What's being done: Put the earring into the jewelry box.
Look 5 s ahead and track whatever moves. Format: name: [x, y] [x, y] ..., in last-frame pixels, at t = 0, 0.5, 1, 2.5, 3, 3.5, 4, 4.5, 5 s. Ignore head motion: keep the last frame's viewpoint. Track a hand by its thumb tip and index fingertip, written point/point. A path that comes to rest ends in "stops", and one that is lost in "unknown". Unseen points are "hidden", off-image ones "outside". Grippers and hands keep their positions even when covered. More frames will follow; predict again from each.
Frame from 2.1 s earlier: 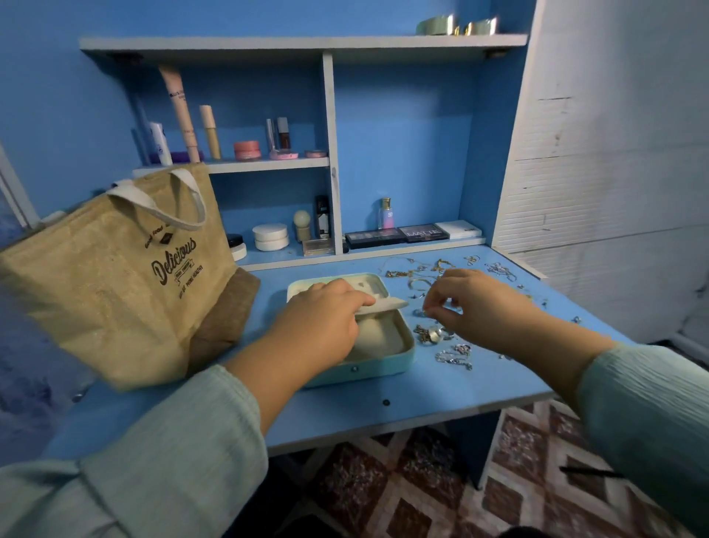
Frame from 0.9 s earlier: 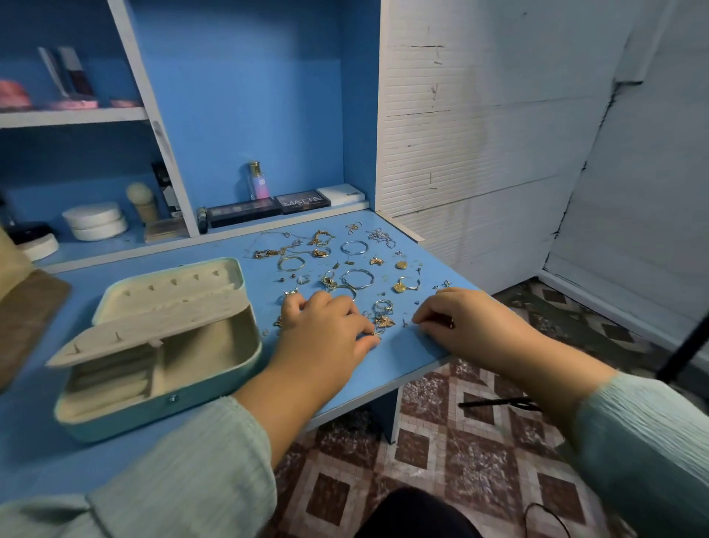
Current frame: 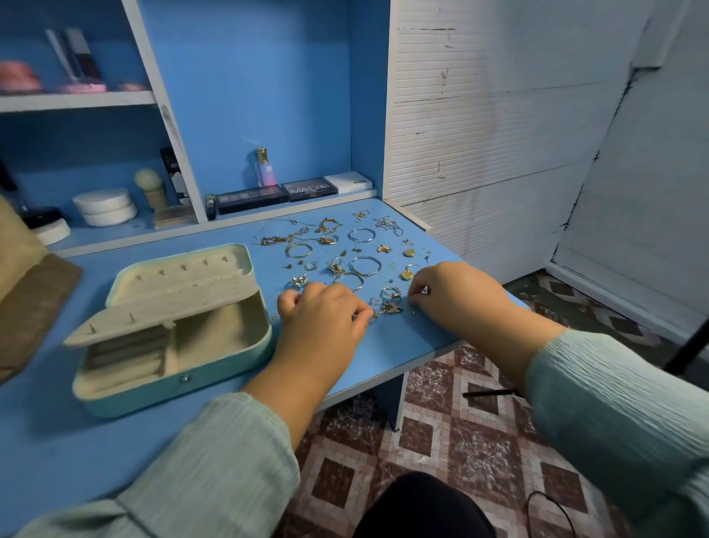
cream earring panel of the jewelry box: [166, 308] [166, 308] [166, 308] [175, 262] [175, 261] [171, 263] [176, 296] [182, 311] [179, 314]
left hand: [367, 296]/[365, 313] [365, 295]/[363, 306] [336, 282]/[335, 285] [143, 257]/[148, 263] [137, 250]/[133, 256] [138, 245]/[112, 249] [146, 287]/[141, 292] [144, 302]/[130, 315] [146, 301]/[135, 316]
right hand: [420, 291]/[411, 295] [423, 292]/[416, 300] [372, 262]/[365, 275] [232, 223]/[218, 229] [230, 223]/[218, 229] [230, 227]/[219, 235] [181, 257]/[171, 260] [168, 293]/[134, 291] [162, 302]/[132, 296]

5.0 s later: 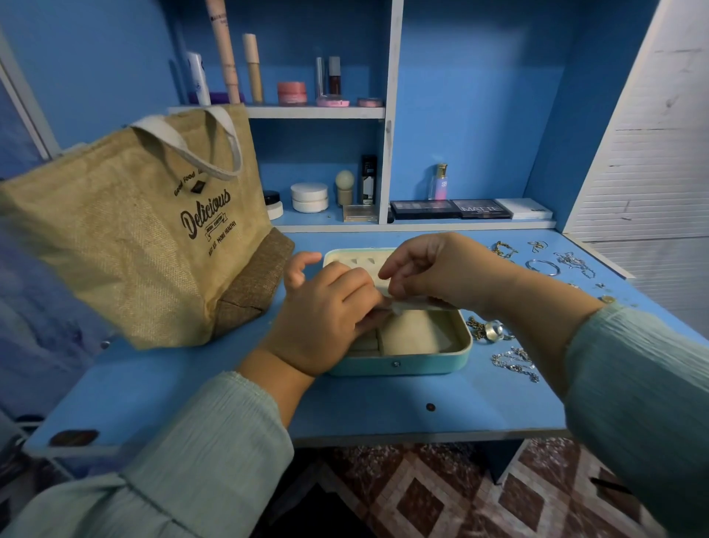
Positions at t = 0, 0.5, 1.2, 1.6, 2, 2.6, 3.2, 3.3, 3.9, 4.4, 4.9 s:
left hand: [383, 287]/[366, 296] [379, 286]/[363, 297] [381, 287]/[367, 299] [379, 287]/[365, 300] [387, 287]/[374, 297] [374, 286]/[363, 297] [370, 289]/[365, 299] [367, 291]/[364, 298] [380, 287]/[365, 296] stops
right hand: [391, 290]/[378, 280] [390, 289]/[378, 281] [392, 288]/[382, 280] [387, 296]/[380, 287] [388, 297]/[383, 291] [386, 294]/[378, 290] [388, 292]/[380, 296] [387, 292]/[376, 298] [388, 292]/[375, 296] [386, 292]/[380, 298] [389, 292]/[385, 299]

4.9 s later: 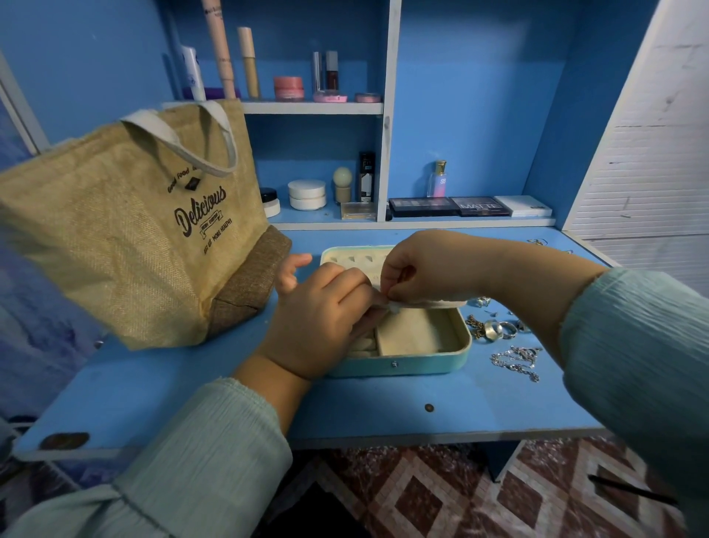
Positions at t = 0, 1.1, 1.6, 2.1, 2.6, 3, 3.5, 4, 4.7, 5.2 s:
cream earring panel of the jewelry box: [393, 304] [397, 290] [400, 294] [392, 276] [393, 268] [393, 258] [391, 293] [394, 293] [392, 296] [387, 295]
small stud earring: hidden hidden hidden [432, 339] [423, 303] [416, 275] [423, 333] [433, 307] [426, 306] [414, 285]
left hand: [379, 283]/[366, 292] [390, 292]/[385, 284] [388, 308]/[385, 298] [375, 276]/[377, 273] [380, 259]/[383, 252] [379, 231]/[387, 222] [385, 309]/[391, 295] [373, 313]/[384, 306] [365, 317]/[386, 293] [354, 251]/[356, 242]
right hand: [387, 290]/[383, 298] [447, 298]/[442, 292] [478, 310]/[476, 310] [431, 335]/[419, 323] [424, 320]/[412, 324] [420, 274]/[410, 266] [427, 328]/[413, 327] [435, 304]/[426, 310] [429, 297]/[419, 297] [415, 278]/[403, 277]

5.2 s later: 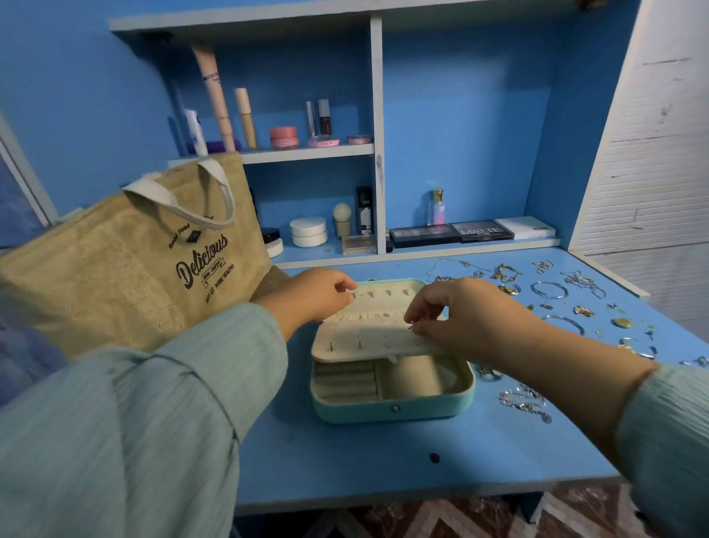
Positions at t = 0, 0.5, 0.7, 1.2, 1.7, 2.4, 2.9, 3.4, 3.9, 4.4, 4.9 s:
small stud earring: [411, 326] [405, 312] [409, 312] [514, 325] [700, 391] hidden hidden hidden hidden hidden hidden
left hand: [352, 290]/[355, 280] [367, 290]/[363, 291] [366, 286]/[362, 291] [464, 310]/[459, 315] [589, 359]/[587, 362] [585, 340]/[586, 344] [581, 340]/[583, 337] [587, 331]/[588, 341] [649, 330]/[643, 338] [699, 347]/[685, 351] [666, 332]/[666, 349]
right hand: [412, 319]/[400, 317] [402, 306]/[393, 305] [408, 308]/[398, 306] [512, 323]/[503, 319] [699, 385]/[695, 383] outside outside outside outside outside outside

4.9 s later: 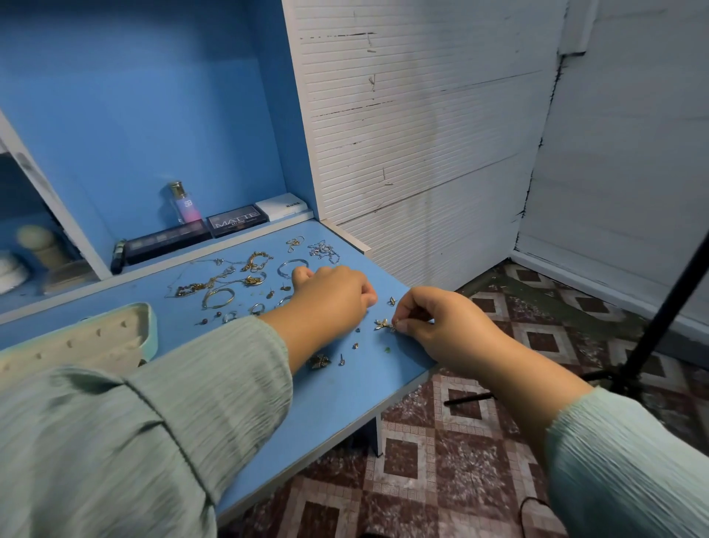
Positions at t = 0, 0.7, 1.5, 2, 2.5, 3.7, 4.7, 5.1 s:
cream earring panel of the jewelry box: hidden hidden outside [17, 357] [4, 362] outside outside outside
left hand: [365, 284]/[371, 298] [203, 330]/[195, 353] outside outside outside outside [1, 373]/[4, 383] outside
right hand: [395, 317]/[393, 319] [226, 378]/[220, 392] [7, 407]/outside outside outside outside/[8, 372] outside/[5, 375] outside/[6, 378]

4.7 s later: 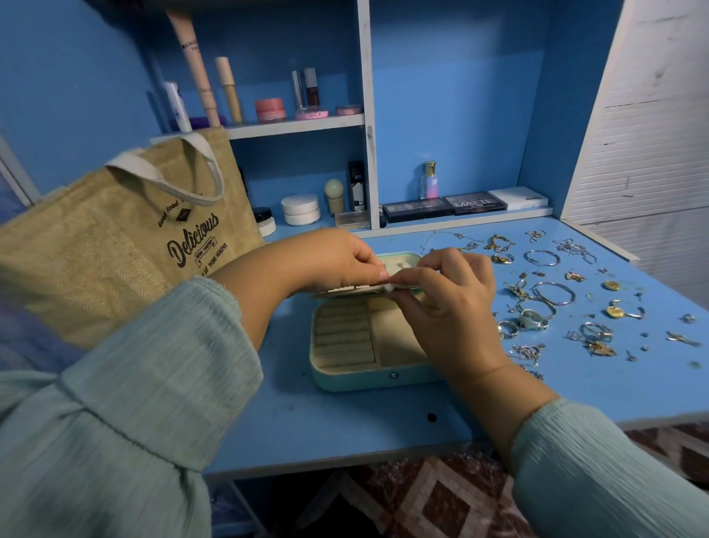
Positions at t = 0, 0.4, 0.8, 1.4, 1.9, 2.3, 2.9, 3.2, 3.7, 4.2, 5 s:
cream earring panel of the jewelry box: [377, 289] [374, 290] [373, 290] [374, 294] [374, 293] [373, 296] [381, 288] [385, 287] [394, 293] [344, 308] [344, 308]
left hand: [395, 270]/[390, 278] [393, 273]/[387, 279] [390, 275]/[392, 282] [387, 281]/[393, 284] [389, 283]/[389, 290] [391, 284]/[388, 291] [371, 281]/[378, 281] [367, 294]/[378, 281] [385, 301]/[387, 287] [518, 280]/[511, 287] [622, 313]/[612, 306]
right hand: [391, 280]/[394, 273] [390, 279]/[393, 275] [390, 279]/[393, 275] [393, 282]/[393, 278] [394, 282]/[396, 278] [393, 283]/[394, 280] [391, 281]/[395, 278] [396, 287]/[397, 278] [424, 295]/[417, 283] [547, 283]/[546, 295] outside/[696, 319]

